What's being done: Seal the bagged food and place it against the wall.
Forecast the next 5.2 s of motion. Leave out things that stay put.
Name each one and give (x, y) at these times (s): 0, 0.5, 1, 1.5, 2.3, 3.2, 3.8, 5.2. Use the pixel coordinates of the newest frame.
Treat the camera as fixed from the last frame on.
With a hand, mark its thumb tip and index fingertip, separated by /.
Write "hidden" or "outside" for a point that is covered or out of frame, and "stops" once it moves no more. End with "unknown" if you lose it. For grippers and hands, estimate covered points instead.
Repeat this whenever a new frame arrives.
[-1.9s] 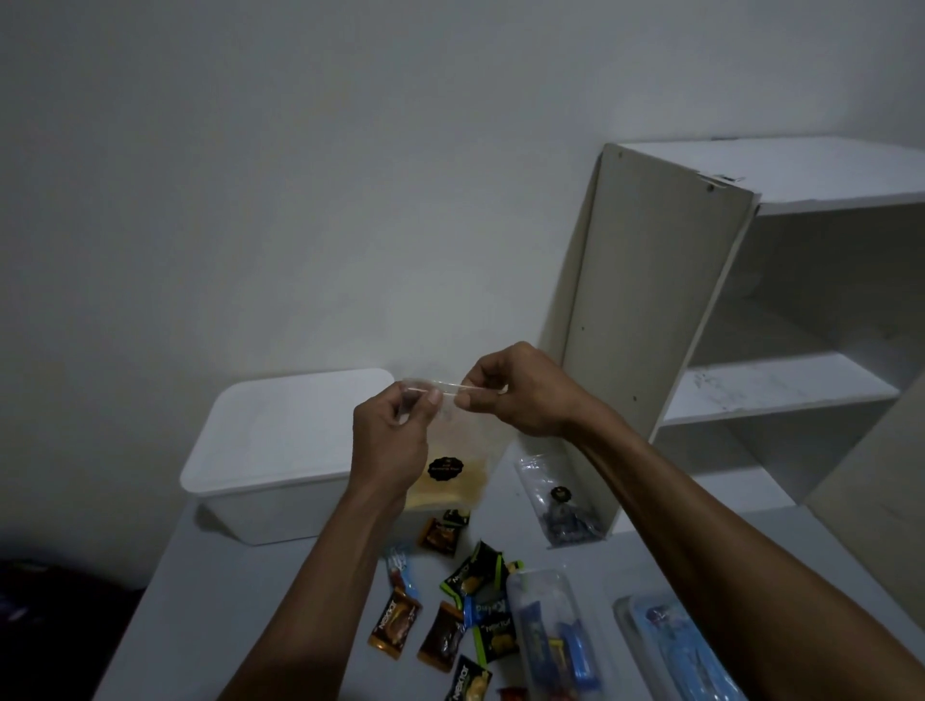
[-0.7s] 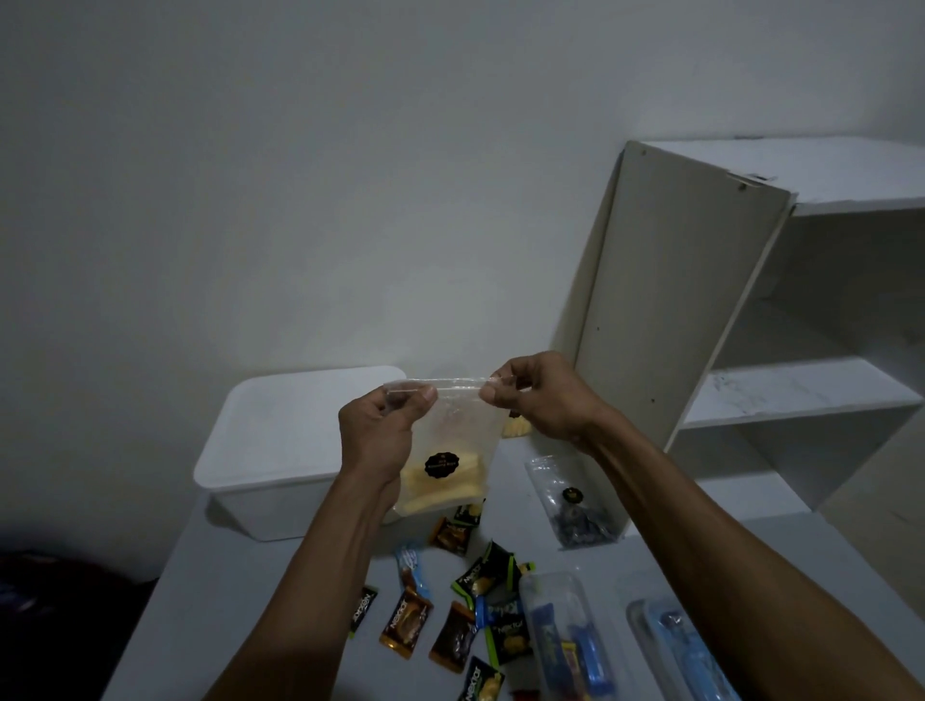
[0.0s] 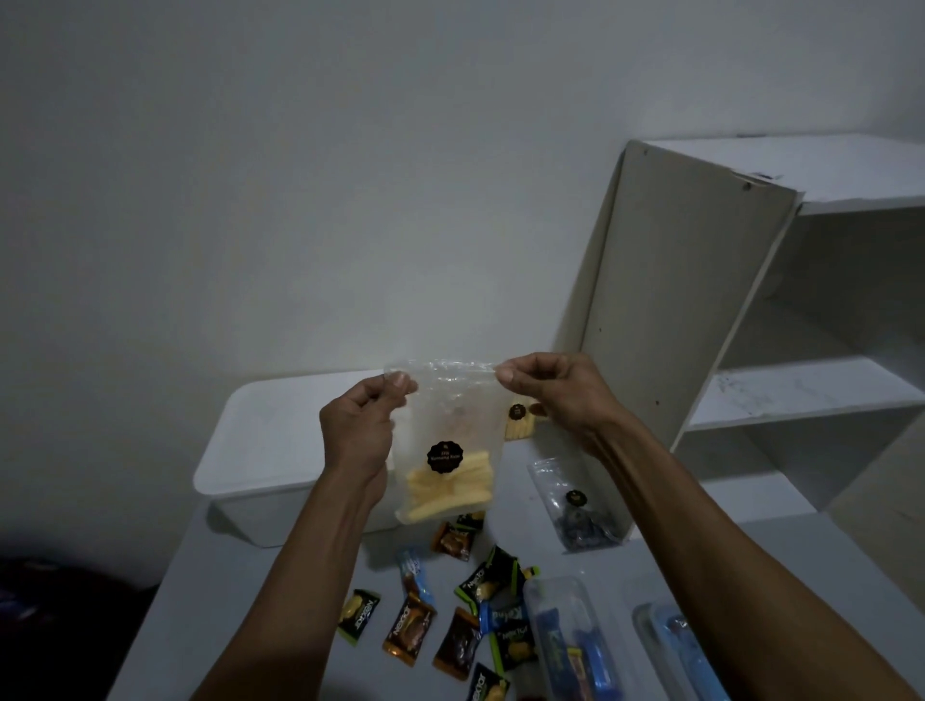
clear zip bag of yellow snacks: (445, 445) (442, 434) (453, 448) (449, 451) (459, 447) (458, 440) (462, 460) (453, 438)
left hand: (404, 376)/(406, 381) (406, 373)/(409, 374) (432, 385)/(437, 387) (435, 388)/(437, 389) (443, 383)/(436, 384) (413, 380)/(419, 381) (449, 375)/(444, 403) (451, 402)/(456, 415)
right hand: (500, 373)/(503, 377) (483, 378)/(487, 384) (460, 387)/(465, 391) (463, 383)/(468, 390) (492, 383)/(510, 389) (499, 373)/(506, 382) (460, 392)/(468, 411) (471, 411)/(470, 429)

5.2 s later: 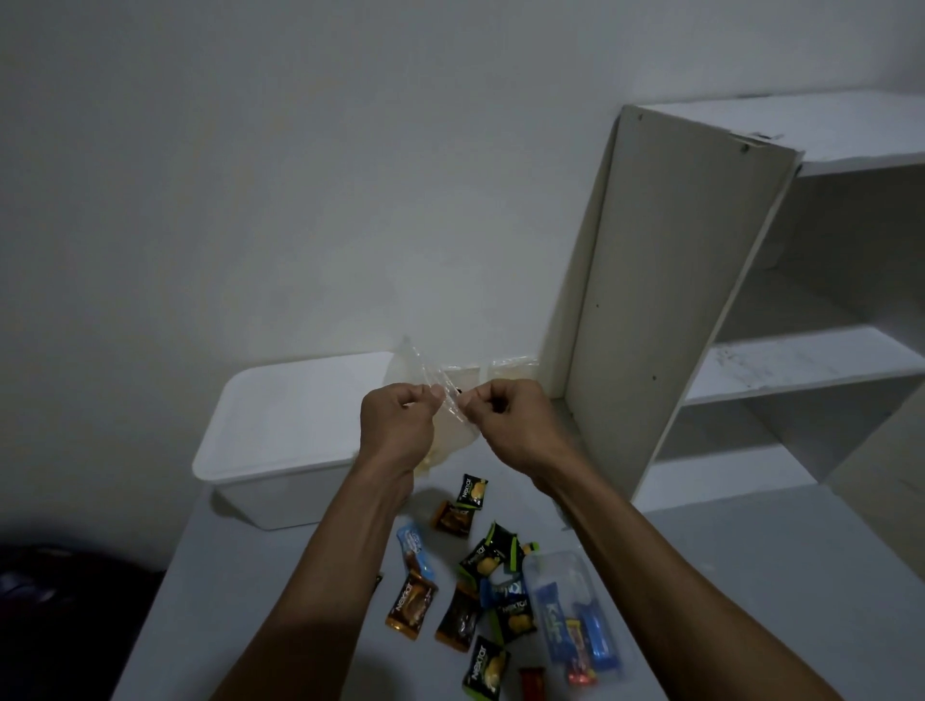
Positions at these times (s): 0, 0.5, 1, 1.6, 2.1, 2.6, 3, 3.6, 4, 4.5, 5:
clear zip bag of yellow snacks: (445, 419) (452, 436) (479, 448) (477, 402) (463, 402) stops
clear zip bag of dark cookies: (572, 483) (572, 483) (572, 483) (572, 483) (572, 483) (572, 483) (572, 483) (549, 495) (536, 492) (502, 445) (474, 393)
left hand: (442, 383)/(446, 395) (419, 372)/(427, 367) (432, 396)/(431, 394) (445, 369)/(443, 367) (432, 372)/(437, 377) (432, 373)/(424, 382) (482, 407)/(470, 415) (538, 460)/(540, 457) (522, 445)/(525, 443) (472, 403)/(476, 408) (421, 323)/(427, 328)
right hand: (462, 391)/(461, 409) (488, 380)/(490, 396) (524, 389)/(523, 399) (512, 362)/(510, 368) (485, 364)/(485, 373) (483, 374)/(491, 365) (546, 429)/(549, 414) (568, 469)/(558, 451) (552, 442)/(567, 432) (528, 394)/(526, 402) (506, 340)/(507, 347)

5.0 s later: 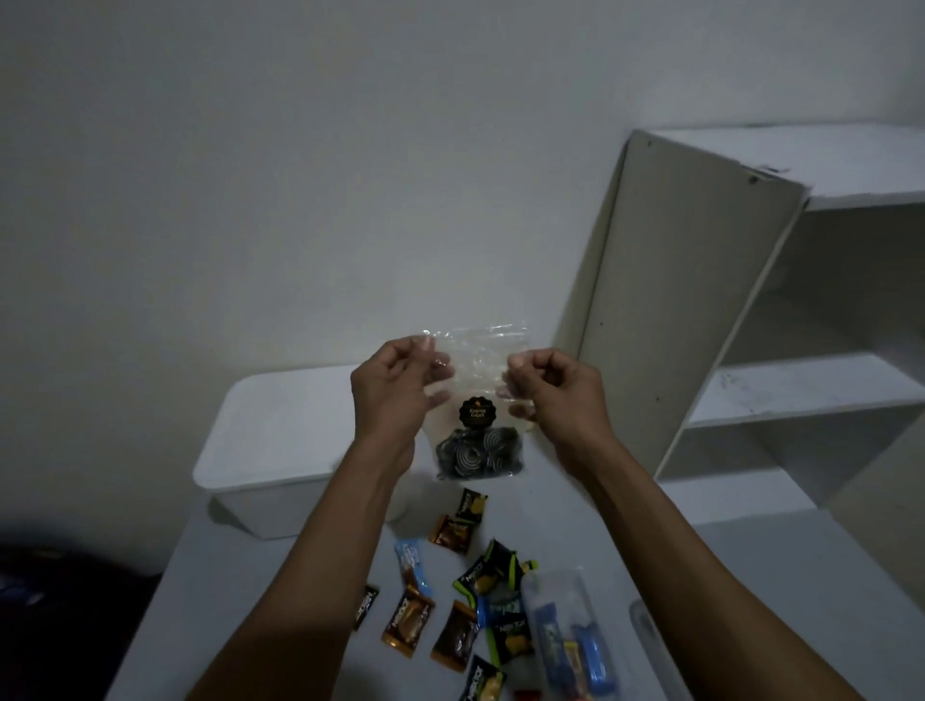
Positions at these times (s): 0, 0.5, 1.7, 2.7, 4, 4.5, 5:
clear zip bag of dark cookies: (477, 408) (455, 423) (453, 418) (437, 405) (438, 420) (444, 420) (431, 436)
left hand: (430, 339)/(434, 343) (425, 351)/(433, 356) (431, 357)/(435, 362) (399, 343)/(403, 347) (420, 354)/(424, 363) (422, 355)/(425, 370) (414, 369)/(419, 376)
right hand: (513, 358)/(513, 366) (477, 354)/(484, 334) (454, 357)/(460, 361) (472, 342)/(476, 347) (452, 342)/(457, 362) (446, 365)/(455, 383) (449, 387)/(454, 408)

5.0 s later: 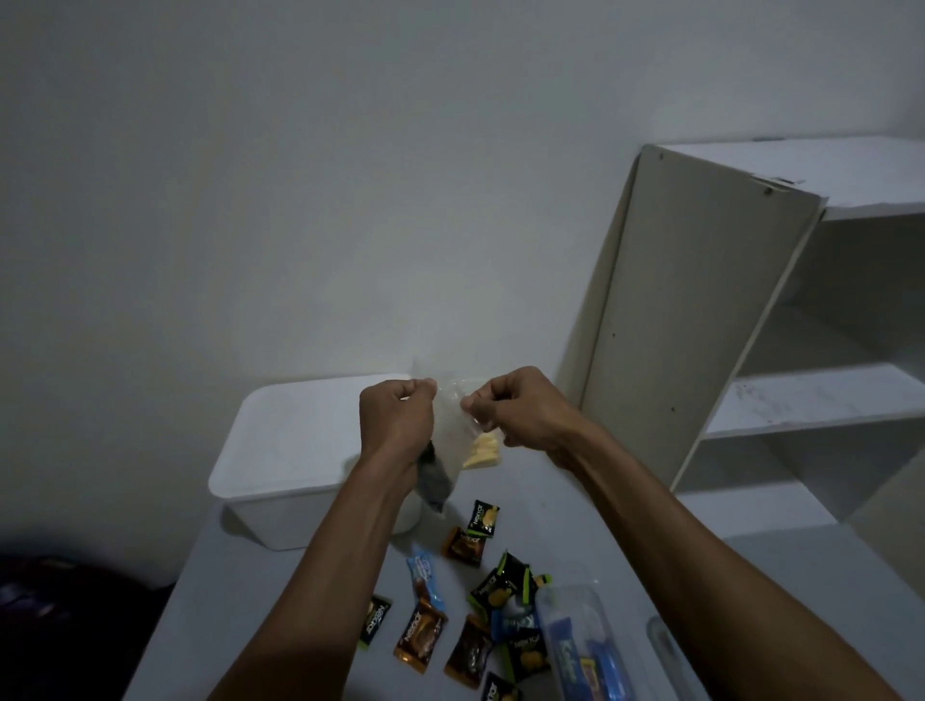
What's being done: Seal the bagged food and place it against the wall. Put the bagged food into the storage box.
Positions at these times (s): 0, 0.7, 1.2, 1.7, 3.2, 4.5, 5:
clear zip bag of dark cookies: (445, 447) (455, 454) (473, 452) (526, 482) (542, 420) stops
left hand: (431, 379)/(437, 385) (434, 400)/(439, 413) (436, 397)/(440, 398) (492, 432)/(492, 429) (522, 381)/(509, 383) (262, 524)/(257, 515) (270, 457)/(233, 445)
right hand: (467, 397)/(472, 418) (468, 405)/(472, 424) (514, 407)/(518, 411) (564, 432)/(560, 437) (563, 390)/(569, 387) (390, 504)/(402, 487) (383, 436)/(415, 415)

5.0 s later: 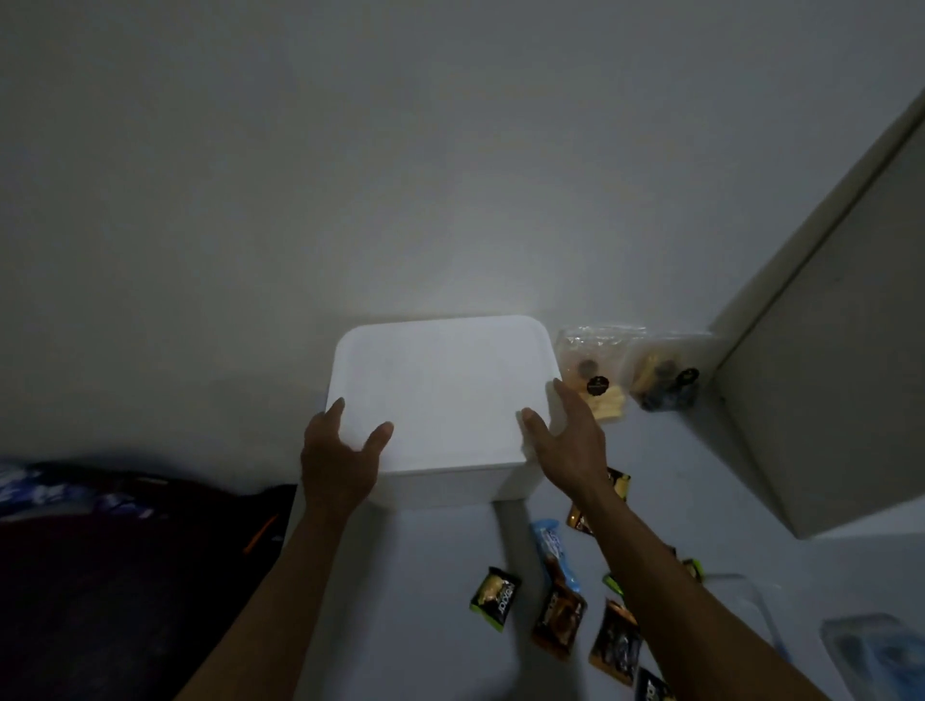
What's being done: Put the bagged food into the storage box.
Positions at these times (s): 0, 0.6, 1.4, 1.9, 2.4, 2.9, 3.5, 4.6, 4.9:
clear zip bag of yellow snacks: (596, 380) (596, 380) (596, 380) (596, 380) (596, 380) (596, 380) (596, 380) (614, 387) (619, 392)
clear zip bag of dark cookies: (675, 376) (675, 376) (675, 376) (675, 376) (675, 376) (675, 376) (675, 376) (687, 376) (698, 376)
white storage box lid: (445, 393) (433, 383) outside (393, 684) (414, 657) (455, 548) stops
left hand: (389, 428)/(341, 407) (375, 418)/(319, 393) outside outside outside/(304, 677) outside/(353, 656) (671, 482)/(638, 451) (605, 351)/(586, 345) (597, 363)/(600, 368)
right hand: (529, 410)/(560, 381) (524, 402)/(560, 369) outside outside/(535, 672) outside/(535, 658) outside/(553, 694) (770, 490)/(773, 473) (730, 357)/(718, 344) (731, 348)/(722, 351)

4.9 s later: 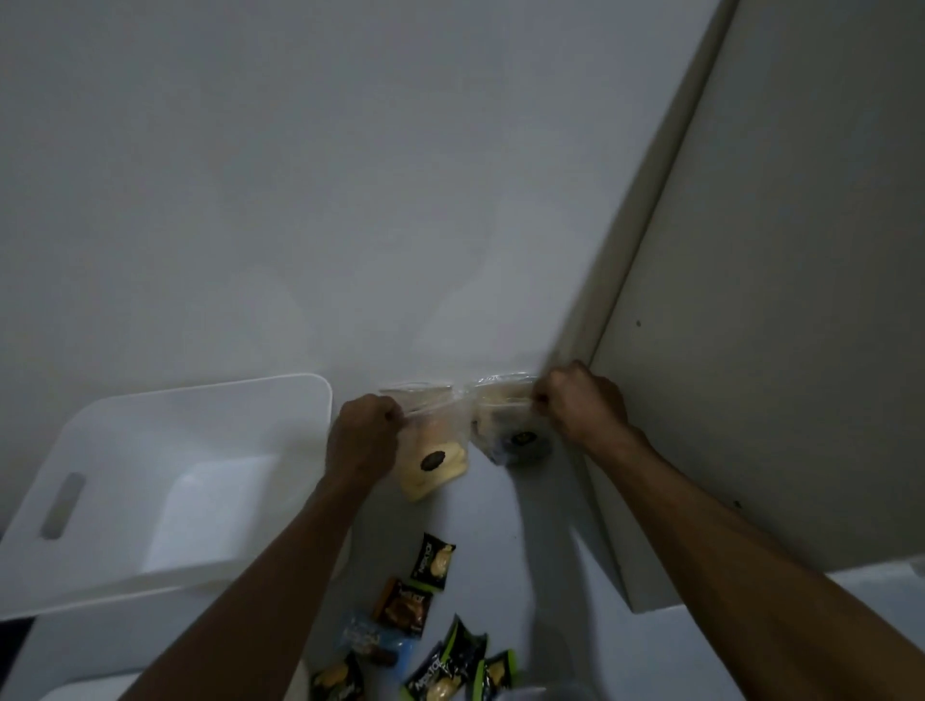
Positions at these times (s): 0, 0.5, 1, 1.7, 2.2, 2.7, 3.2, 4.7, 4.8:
clear zip bag of yellow snacks: (432, 451) (372, 379) (135, 387) (265, 437) (281, 440) stops
clear zip bag of dark cookies: (516, 431) (511, 398) (174, 452) (286, 469) (301, 460) stops
small clear bag of orange snacks: (407, 430) (407, 430) (407, 430) (407, 430) (407, 430) (407, 430) (407, 430) (430, 432) (432, 434)
small clear bag of pale stick snacks: (491, 405) (491, 405) (491, 405) (491, 405) (491, 405) (491, 405) (491, 405) (495, 424) (498, 426)
left hand: (391, 423)/(398, 429) (300, 312)/(302, 317) outside/(5, 305) (211, 391)/(211, 391) (243, 397)/(242, 395) (195, 394)/(192, 380) (329, 451)/(319, 424) (401, 408)/(402, 413) (401, 409)/(404, 408)
right hand: (541, 400)/(537, 402) (540, 329)/(525, 335) (68, 360)/(111, 343) (258, 437)/(267, 437) (290, 429)/(294, 418) (279, 430)/(302, 396) (442, 460)/(463, 427) (517, 408)/(515, 412) (517, 409)/(512, 408)

